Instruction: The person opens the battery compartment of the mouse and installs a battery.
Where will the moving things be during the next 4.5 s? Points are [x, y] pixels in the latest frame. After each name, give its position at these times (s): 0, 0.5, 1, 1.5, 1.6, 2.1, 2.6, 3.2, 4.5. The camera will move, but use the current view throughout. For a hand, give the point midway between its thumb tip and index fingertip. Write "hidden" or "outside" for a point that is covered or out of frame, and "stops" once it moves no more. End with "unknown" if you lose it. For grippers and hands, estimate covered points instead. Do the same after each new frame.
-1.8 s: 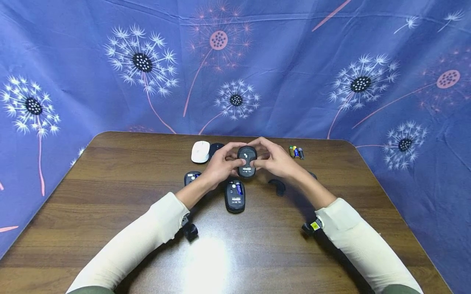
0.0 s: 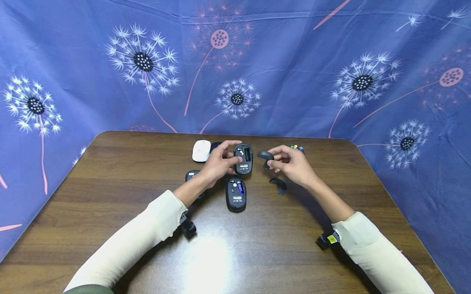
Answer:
curved black battery cover: [267, 156] [261, 173] [256, 184] stops
right hand: [273, 159] [267, 176] [265, 178] [279, 169] [284, 165] [297, 159] [305, 156] stops

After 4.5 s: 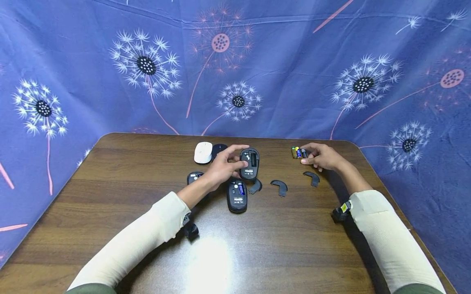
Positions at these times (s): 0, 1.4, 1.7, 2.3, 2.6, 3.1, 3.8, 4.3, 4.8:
black and silver battery: [305, 153] [308, 143] [302, 142] [284, 145] [277, 147] [267, 145] [256, 150] [253, 156] [255, 157]
right hand: [307, 155] [311, 145] [304, 143] [285, 145] [278, 146] [267, 145] [256, 150] stops

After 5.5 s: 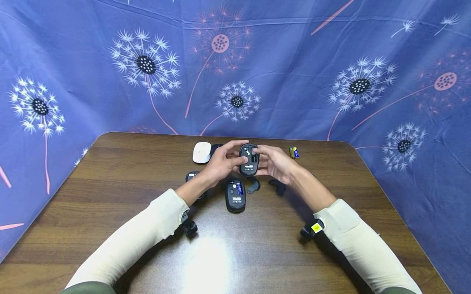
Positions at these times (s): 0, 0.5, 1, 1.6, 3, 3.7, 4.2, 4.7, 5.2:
black wireless mouse: [249, 159] [249, 160] [251, 161] [255, 164] [240, 166] [236, 172] stops
black and silver battery: [253, 156] [254, 157] [255, 158] [257, 159] [244, 166] stops
black wireless mouse: [216, 149] [216, 149] [216, 149] [216, 149] [216, 149] [216, 149] [216, 149] [221, 156] [225, 151]
left hand: [252, 150] [254, 151] [254, 152] [255, 154] [239, 158] [222, 153] [217, 156] [221, 161] [225, 157]
right hand: [255, 150] [255, 151] [256, 151] [263, 156] [255, 166] [246, 152] [228, 158] [225, 162] [230, 157]

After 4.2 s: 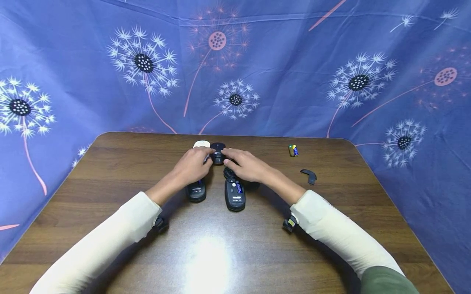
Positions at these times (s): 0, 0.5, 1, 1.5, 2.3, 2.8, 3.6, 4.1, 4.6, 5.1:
black wireless mouse: [218, 154] [218, 153] [223, 149] [227, 147] [227, 146] [228, 146] [228, 145] stops
curved black battery cover: [219, 145] [220, 146] [225, 142] [229, 140] [230, 139] [230, 139] [230, 139] [230, 135] stops
left hand: [216, 154] [220, 159] [224, 156] [226, 151] [228, 151] [230, 146] [231, 146] [231, 138] [230, 137] [229, 141]
right hand: [227, 156] [223, 160] [229, 156] [233, 151] [233, 149] [237, 142] stops

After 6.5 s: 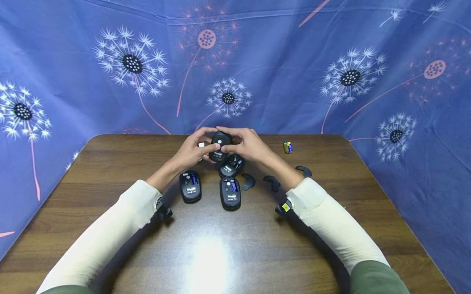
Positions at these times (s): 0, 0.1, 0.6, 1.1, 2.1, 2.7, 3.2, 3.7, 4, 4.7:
curved black battery cover: [223, 136] [223, 136] [225, 134] [225, 134] [253, 138] [257, 159] [256, 165] stops
right hand: [223, 137] [223, 138] [224, 138] [225, 136] [255, 139] [260, 160] [259, 165] [262, 164] [268, 161] [297, 151]

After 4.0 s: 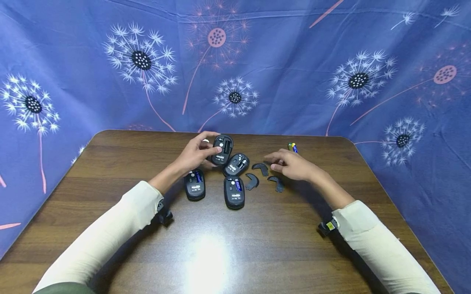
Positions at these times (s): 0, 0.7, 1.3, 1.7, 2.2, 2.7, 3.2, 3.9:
blue and yellow battery: [295, 148] [295, 148] [295, 148] [295, 149] [300, 148] [304, 145] [305, 145] [292, 142]
right hand: [273, 162] [302, 152] [302, 151] [299, 149] [304, 150] [308, 146] [309, 143] [296, 141]

